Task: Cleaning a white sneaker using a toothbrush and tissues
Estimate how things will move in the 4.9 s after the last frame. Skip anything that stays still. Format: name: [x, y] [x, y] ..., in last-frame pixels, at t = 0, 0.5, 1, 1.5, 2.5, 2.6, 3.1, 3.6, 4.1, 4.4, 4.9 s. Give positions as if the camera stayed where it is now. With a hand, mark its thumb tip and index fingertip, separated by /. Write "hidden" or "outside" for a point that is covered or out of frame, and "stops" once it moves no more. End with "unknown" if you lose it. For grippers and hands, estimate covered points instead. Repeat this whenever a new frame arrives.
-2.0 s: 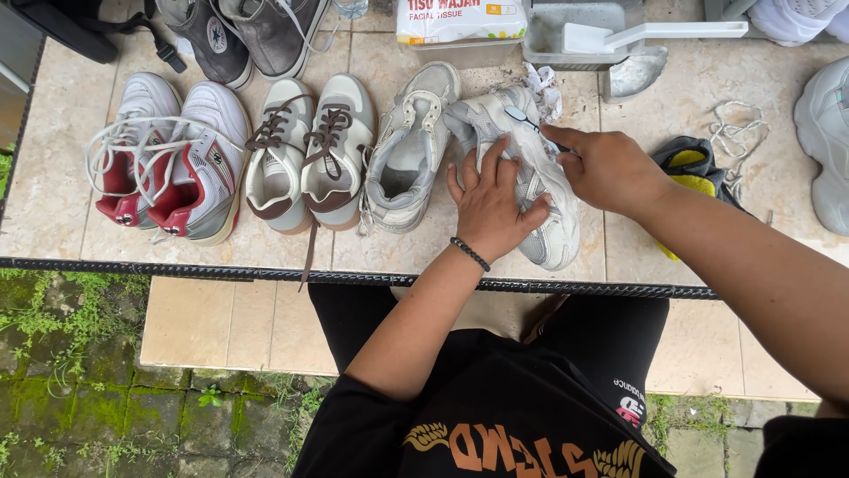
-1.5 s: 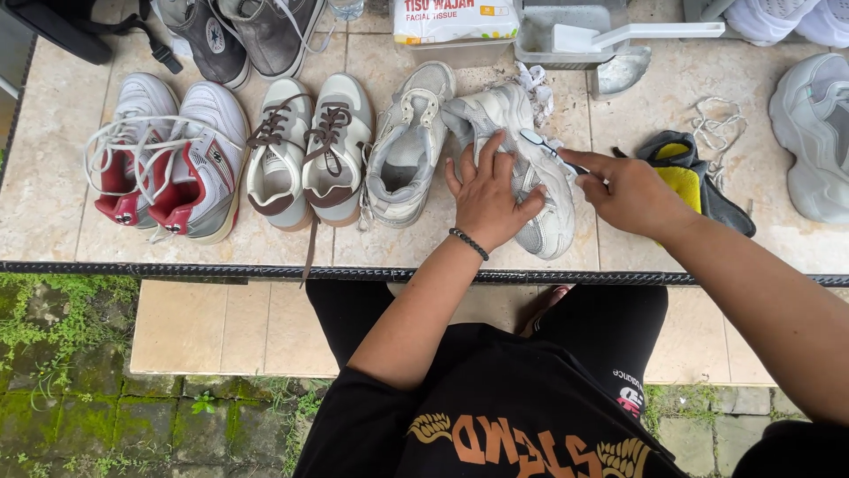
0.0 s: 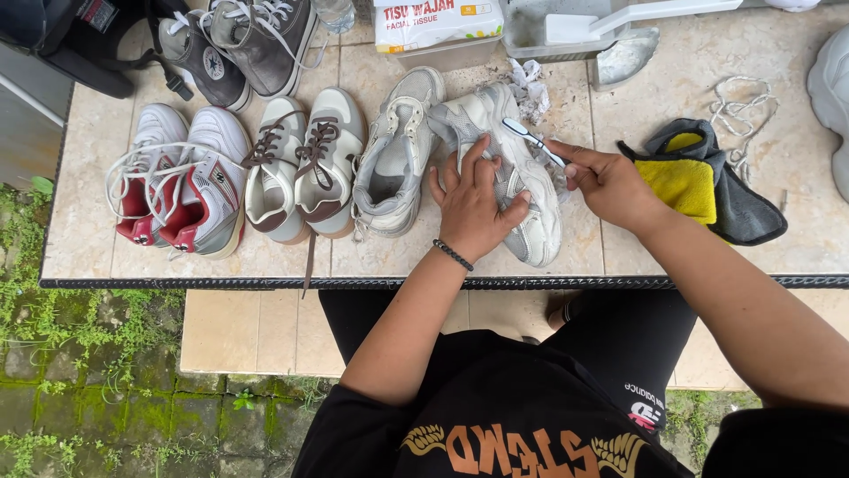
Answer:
white and blue toothbrush: [544, 149] [541, 140] [543, 150] [563, 167] [545, 153] [557, 173] [578, 189] [580, 209] [570, 201] [573, 197] [593, 221]
left hand: [526, 199]/[497, 171] [527, 200]/[498, 172] [527, 199]/[498, 172] [526, 200]/[498, 171] [525, 198]/[497, 175] [524, 199]/[497, 171] [543, 224]/[497, 167] stops
right hand: [567, 166]/[545, 146] [560, 157]/[540, 134] [563, 167]/[542, 145] [601, 181]/[567, 163] [581, 171]/[550, 150] [596, 185]/[563, 169] [614, 210]/[585, 187] [613, 248]/[586, 210] [602, 235]/[575, 200] [604, 230]/[577, 196] [626, 258]/[601, 221]

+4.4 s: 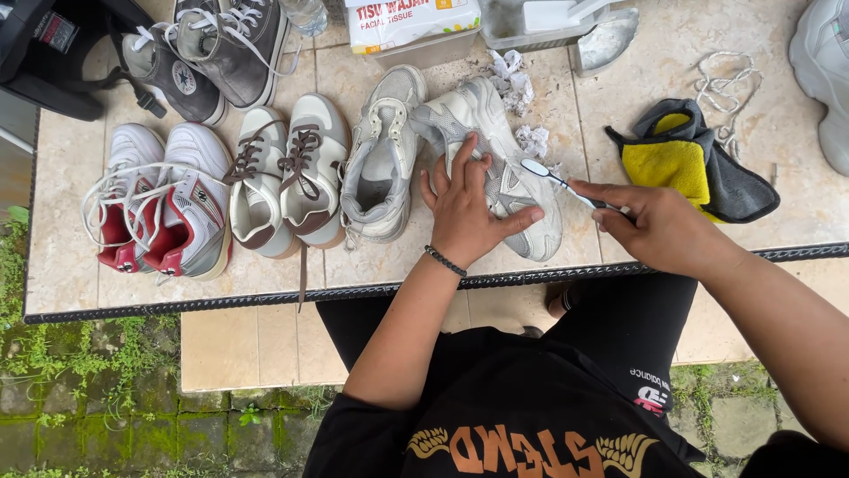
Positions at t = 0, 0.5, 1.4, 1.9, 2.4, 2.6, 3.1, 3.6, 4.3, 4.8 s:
white and blue toothbrush: [566, 187] [588, 210] [567, 199] [580, 218] [585, 219] [608, 241] [565, 218] [570, 221] [577, 261] [574, 277]
left hand: [539, 216]/[487, 167] [542, 215]/[490, 166] [509, 190]/[490, 169] [511, 187]/[493, 168] [508, 188]/[491, 168] [512, 184]/[493, 161] [516, 191]/[492, 157] [516, 191]/[494, 159] [511, 192]/[490, 160] [509, 191]/[490, 161]
right hand: [600, 218]/[570, 186] [624, 245]/[596, 209] [588, 225]/[568, 191] [601, 253]/[581, 217] [610, 255]/[592, 217] [627, 286]/[616, 237] [586, 255]/[572, 218] [591, 260]/[578, 221] [590, 288]/[581, 258] [586, 304]/[579, 272]

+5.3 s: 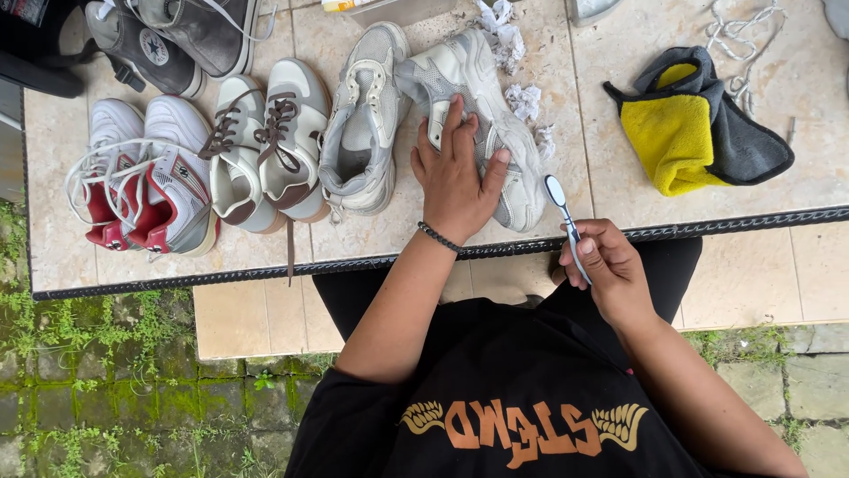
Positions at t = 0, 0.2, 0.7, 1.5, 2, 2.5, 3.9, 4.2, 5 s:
white and blue toothbrush: [569, 226] [563, 249] [555, 252] [553, 233] [561, 228] [564, 219] [554, 149] [579, 192] [535, 113]
right hand: [584, 240]/[567, 227] [571, 262]/[557, 256] [559, 262]/[550, 257] [555, 246]/[543, 243] [565, 243]/[552, 239] [573, 231]/[554, 227] [578, 164]/[560, 139] [600, 206]/[575, 180] [558, 124]/[534, 108]

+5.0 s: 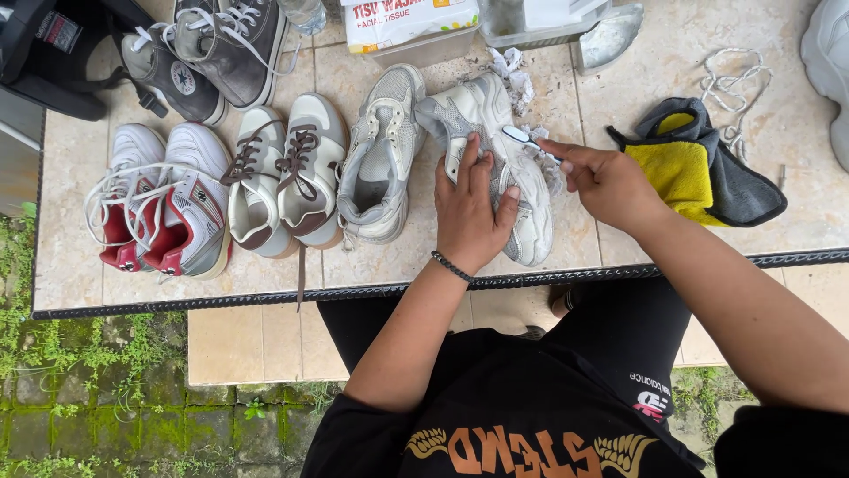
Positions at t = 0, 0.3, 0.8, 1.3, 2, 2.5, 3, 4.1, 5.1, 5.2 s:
white and blue toothbrush: [545, 151] [537, 137] [528, 108] [516, 102] [539, 129] [529, 99] [502, 80] [507, 81] [511, 97] [518, 105]
right hand: [567, 162]/[544, 147] [555, 146]/[532, 126] [547, 121]/[526, 103] [541, 114]/[518, 98] [566, 151]/[550, 130] [563, 117]/[543, 103] [524, 93]/[509, 85] [532, 91]/[516, 85] [545, 112]/[527, 103] [556, 121]/[537, 113]

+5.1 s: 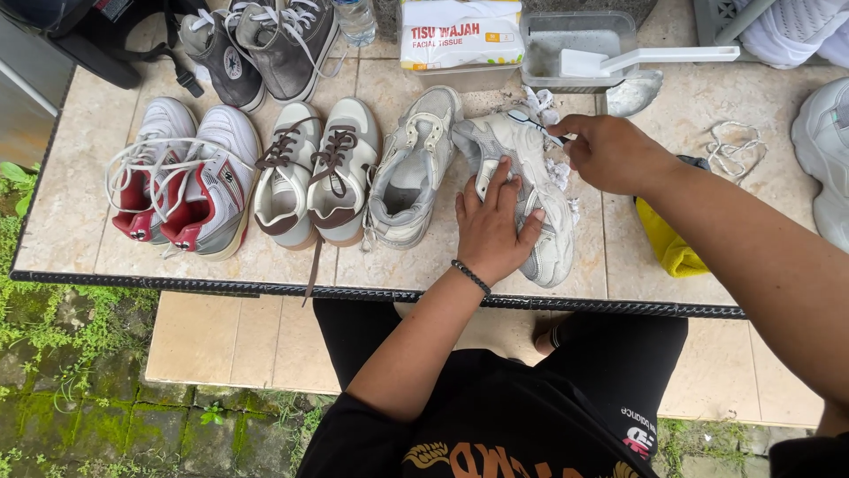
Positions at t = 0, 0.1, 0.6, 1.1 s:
white and blue toothbrush: [545, 131] [551, 139] [536, 108] [545, 99]
right hand: [576, 149]/[558, 139] [586, 159]/[567, 149] [553, 109]/[534, 109] [571, 102]/[546, 104]

